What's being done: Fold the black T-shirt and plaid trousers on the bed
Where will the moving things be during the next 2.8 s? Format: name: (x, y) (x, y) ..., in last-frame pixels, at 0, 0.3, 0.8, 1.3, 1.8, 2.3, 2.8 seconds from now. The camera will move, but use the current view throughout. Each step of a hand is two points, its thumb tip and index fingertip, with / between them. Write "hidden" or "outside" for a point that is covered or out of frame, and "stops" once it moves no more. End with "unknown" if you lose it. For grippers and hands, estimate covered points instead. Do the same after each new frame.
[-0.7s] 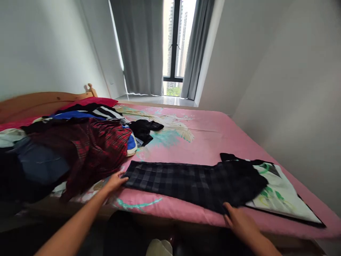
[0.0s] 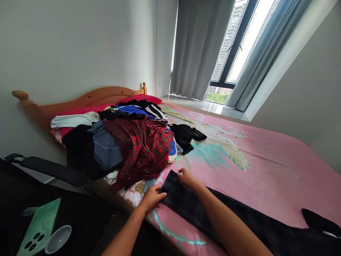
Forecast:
black and grey checked trousers: (240, 217) (234, 211) (233, 213) (300, 239) stops
left hand: (168, 193)/(166, 192) (166, 194)/(166, 192) (152, 188)/(151, 183) (174, 180)/(175, 171) (175, 181)/(174, 169) (175, 181)/(174, 169) (176, 184)/(174, 170)
right hand: (177, 175)/(177, 174) (173, 177)/(176, 177) (165, 174)/(166, 165) (219, 214)/(215, 198) (253, 224)/(250, 207) (289, 241)/(294, 229) (214, 203)/(215, 191)

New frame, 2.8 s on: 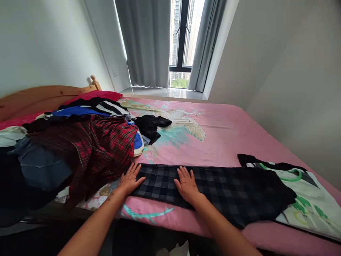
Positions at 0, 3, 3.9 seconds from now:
black and grey checked trousers: (216, 191) (233, 193) (237, 191)
left hand: (143, 176)/(141, 165) (191, 179)/(188, 167) (192, 195)/(186, 173)

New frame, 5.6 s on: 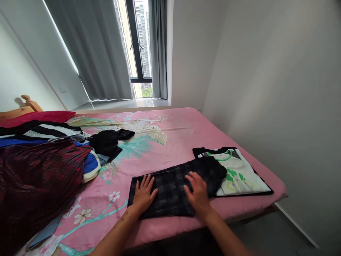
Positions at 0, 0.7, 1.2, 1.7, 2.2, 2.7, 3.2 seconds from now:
black and grey checked trousers: (178, 188) (186, 184) (157, 194) (151, 202) (151, 198) (154, 196) (155, 200)
left hand: (156, 188)/(154, 177) (182, 184)/(178, 173) unknown

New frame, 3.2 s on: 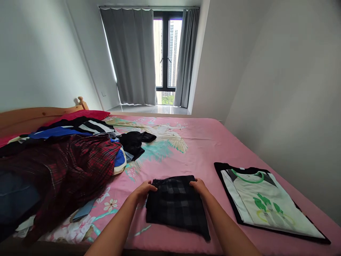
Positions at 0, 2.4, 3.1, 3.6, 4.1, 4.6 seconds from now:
black and grey checked trousers: (176, 205) (178, 199) (179, 210) (219, 187) (213, 140) (203, 150)
left hand: (158, 188)/(159, 184) (161, 197)/(162, 195) (162, 219)/(165, 214) (158, 193)/(155, 185) (158, 195)/(154, 186) (158, 196)/(155, 187)

